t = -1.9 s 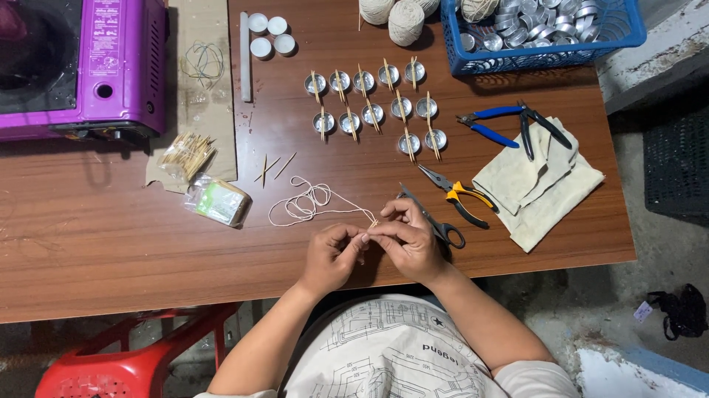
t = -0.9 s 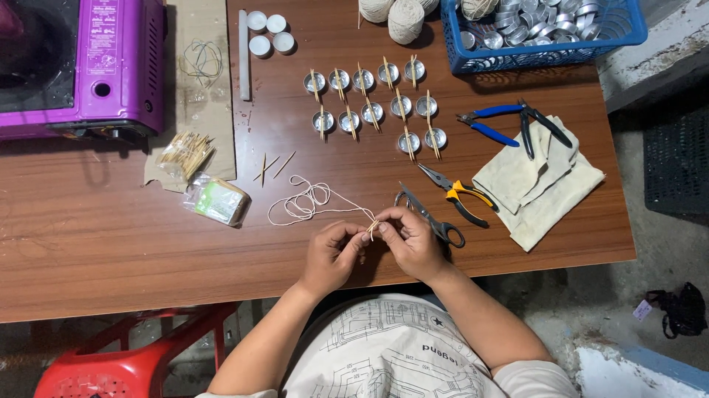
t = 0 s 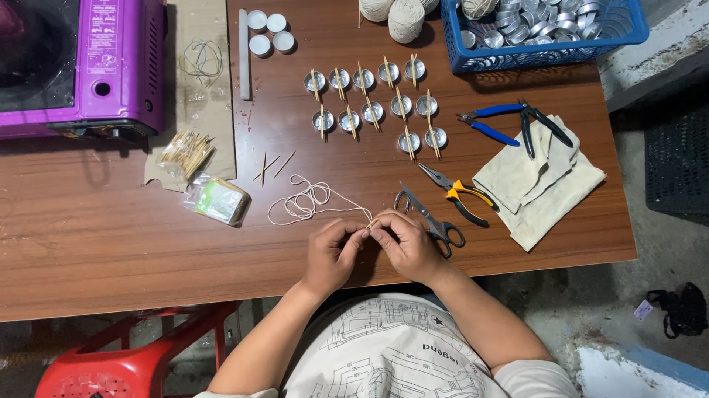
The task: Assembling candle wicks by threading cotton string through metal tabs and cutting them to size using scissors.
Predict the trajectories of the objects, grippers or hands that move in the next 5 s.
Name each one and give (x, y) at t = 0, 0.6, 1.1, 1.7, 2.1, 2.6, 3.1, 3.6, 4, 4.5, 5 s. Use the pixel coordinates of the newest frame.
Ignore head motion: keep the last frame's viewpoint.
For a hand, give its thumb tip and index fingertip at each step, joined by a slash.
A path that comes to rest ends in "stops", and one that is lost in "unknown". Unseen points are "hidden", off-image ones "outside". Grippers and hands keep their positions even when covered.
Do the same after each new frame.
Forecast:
black-handled scissors: (433, 222) (433, 222) (433, 222) (433, 222) (434, 222) (443, 215) (394, 266) stops
toothpick wick holder: (371, 226) (370, 225) (371, 226) (370, 226) (367, 223) (363, 221) (347, 220) stops
left hand: (366, 230)/(366, 230) (364, 228)/(367, 233) (366, 230)/(370, 237) (365, 231)/(370, 238) (362, 230)/(366, 233) (359, 228)/(363, 230) (346, 225)/(349, 227) stops
right hand: (373, 227)/(371, 233) (379, 233)/(378, 232) (375, 225)/(366, 223) (376, 224)/(368, 219) (442, 234)/(436, 218) (448, 238)/(445, 208) (413, 295)/(387, 271) (412, 292)/(386, 271) (406, 288)/(383, 270) (399, 286)/(381, 267) (395, 284)/(382, 267)

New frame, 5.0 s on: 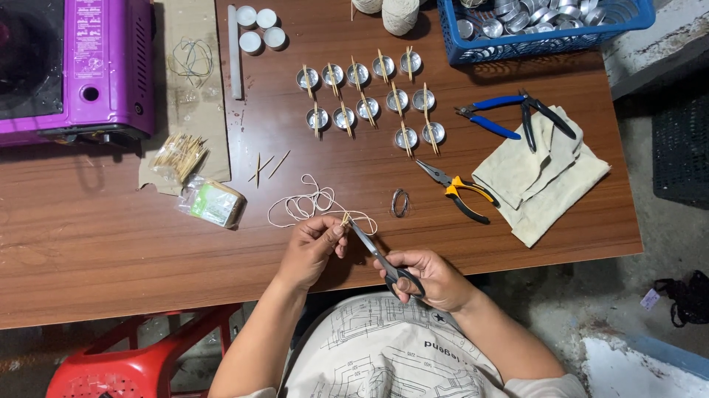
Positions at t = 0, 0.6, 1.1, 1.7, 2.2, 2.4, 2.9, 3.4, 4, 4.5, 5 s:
black-handled scissors: (385, 263) (449, 216) stops
small coil of thin wire: (400, 202) (400, 202) (400, 202) (399, 205) (400, 216) (402, 225) (397, 227) (392, 228) hidden hidden hidden
toothpick wick holder: (346, 220) (346, 218) (349, 220) (354, 221) (356, 222) (356, 222) (361, 224) (377, 226) (381, 227) stops
left hand: (344, 224)/(347, 226) (346, 223)/(349, 226) (348, 226)/(352, 229) (353, 229)/(357, 233) (354, 229)/(357, 232) (353, 229)/(357, 232) (357, 231)/(360, 233) (372, 230)/(374, 232) (377, 232)/(376, 235) stops
right hand: (392, 282)/(379, 265) (454, 239)/(448, 221) (446, 234)/(444, 221) (403, 215)/(404, 216) (407, 210)/(405, 212) (407, 209)/(407, 209) (406, 212)/(402, 212) (399, 219)/(392, 207) (384, 225)/(386, 220) (388, 226)/(387, 222) (383, 230)/(378, 224)

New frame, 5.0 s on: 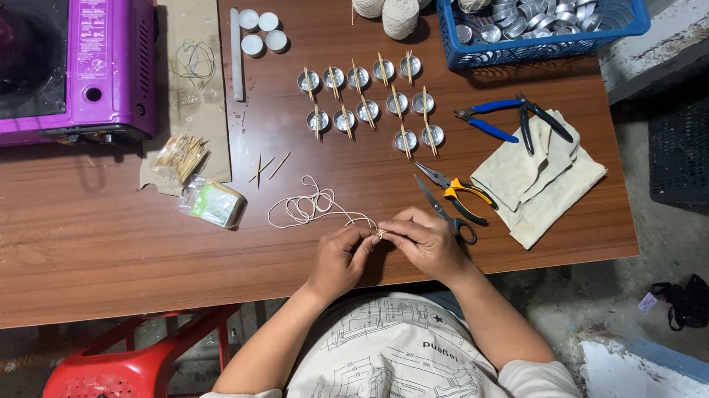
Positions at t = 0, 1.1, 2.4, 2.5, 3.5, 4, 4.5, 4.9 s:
small coil of thin wire: hidden (389, 249) (387, 235) stops
toothpick wick holder: (379, 233) (381, 238) (384, 239) (384, 238) (386, 245) stops
left hand: (377, 237)/(379, 238) (376, 238)/(378, 242) (377, 239)/(376, 250) (374, 240)/(373, 252) (380, 247)/(382, 244) stops
right hand: (383, 232)/(379, 226) (385, 236)/(380, 232) (389, 238)/(385, 240) (388, 237)/(383, 238) (390, 243)/(389, 245) (387, 241)/(387, 240) (391, 242)/(391, 244) (394, 242)/(389, 239)

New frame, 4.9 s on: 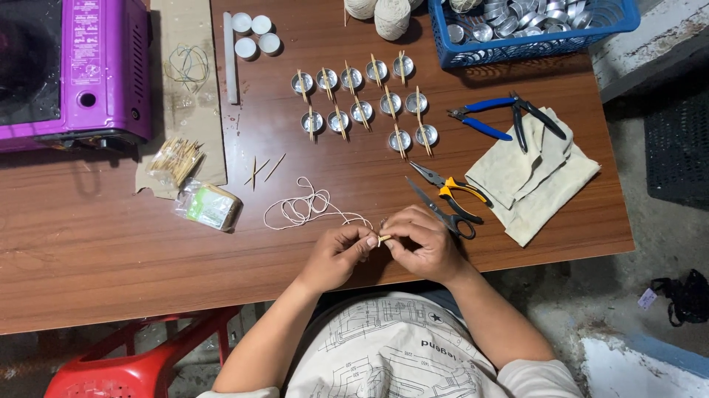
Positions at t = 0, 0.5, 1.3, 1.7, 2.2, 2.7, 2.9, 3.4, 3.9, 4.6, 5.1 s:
black-handled scissors: (443, 214) (440, 207) (440, 217) (412, 265) (406, 264) (405, 264) (403, 263) (404, 263) (406, 262) (428, 231) (401, 198)
small coil of thin wire: (386, 229) (387, 227) (383, 220) (377, 217) (377, 218) (376, 218) (376, 220) (377, 218) (371, 222) (364, 226) (364, 226)
toothpick wick holder: (383, 238) (370, 223) (367, 220) (362, 215) stops
left hand: (375, 237)/(376, 245) (363, 224)/(366, 234) (360, 220)/(362, 231) (355, 216)/(360, 223) stops
right hand: (387, 237)/(382, 235) (450, 234)/(435, 216) (454, 241)/(445, 213) (418, 286)/(409, 274) (409, 282)/(401, 271) (404, 281)/(398, 270) (403, 283)/(397, 270) (402, 282)/(397, 269) (400, 283)/(398, 270) (432, 251)/(430, 239) (442, 222)/(438, 205)

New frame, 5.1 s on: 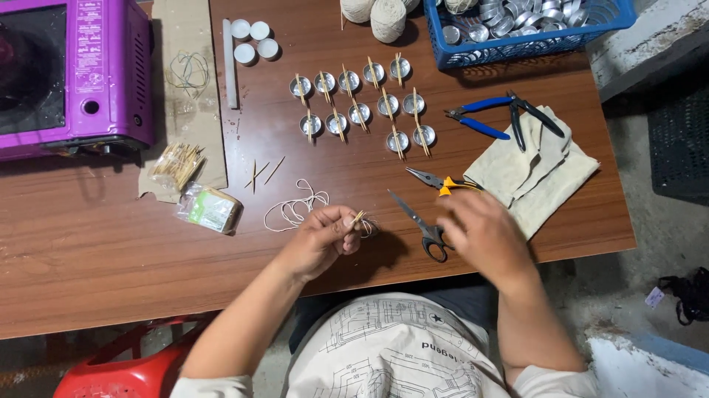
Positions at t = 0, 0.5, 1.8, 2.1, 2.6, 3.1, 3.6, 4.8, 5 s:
yellow and black needle-nose pliers: (446, 186) (453, 187) (401, 232) (403, 232) (408, 232) (406, 229) (406, 225) stops
toothpick wick holder: (358, 218) (362, 196) (367, 207) (366, 206) (372, 210) (366, 206) (367, 203) (377, 200) (373, 199)
left hand: (353, 219)/(358, 227) (360, 195)/(364, 201) (363, 205)/(363, 207) (362, 205)/(362, 206) (366, 205)/(367, 209) (362, 202)/(364, 192) (368, 203)/(364, 196) (387, 217)/(365, 204) (379, 212)/(359, 208)
right hand: (441, 222)/(436, 205) (455, 199)/(452, 176) (391, 243)/(399, 229) (397, 244)/(403, 227) (406, 238)/(391, 232) (401, 234)/(391, 228) (402, 228)/(394, 219) (399, 223)/(395, 209) (397, 223)/(388, 210)

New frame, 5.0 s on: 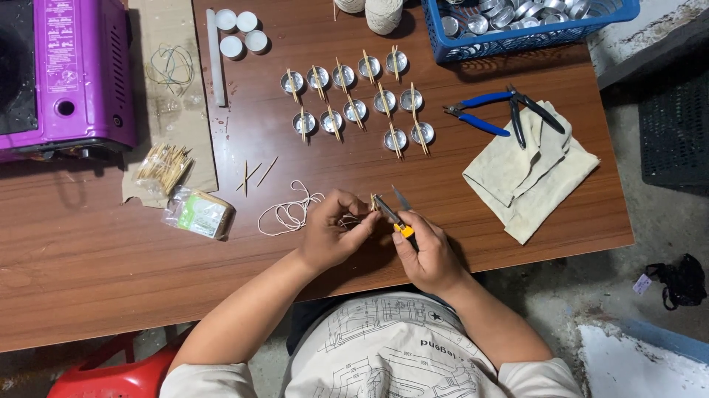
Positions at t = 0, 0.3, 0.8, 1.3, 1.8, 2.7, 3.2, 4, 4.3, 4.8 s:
left hand: (380, 218)/(358, 215) (372, 209)/(359, 220) (359, 198)/(354, 192) (362, 200)/(368, 198) (375, 228)/(384, 222) (381, 222)/(350, 213) (359, 204)/(348, 223) (357, 203)/(361, 190) (370, 231)/(382, 223) (381, 230)/(366, 211)
right hand: (399, 230)/(389, 216) (404, 240)/(387, 234) (403, 242)/(387, 234) (399, 237)/(391, 227) (402, 233)/(396, 222) (404, 235)/(390, 223) (403, 241)/(386, 240) (401, 237)/(389, 229) (402, 234)/(393, 223) (402, 229)/(401, 215)

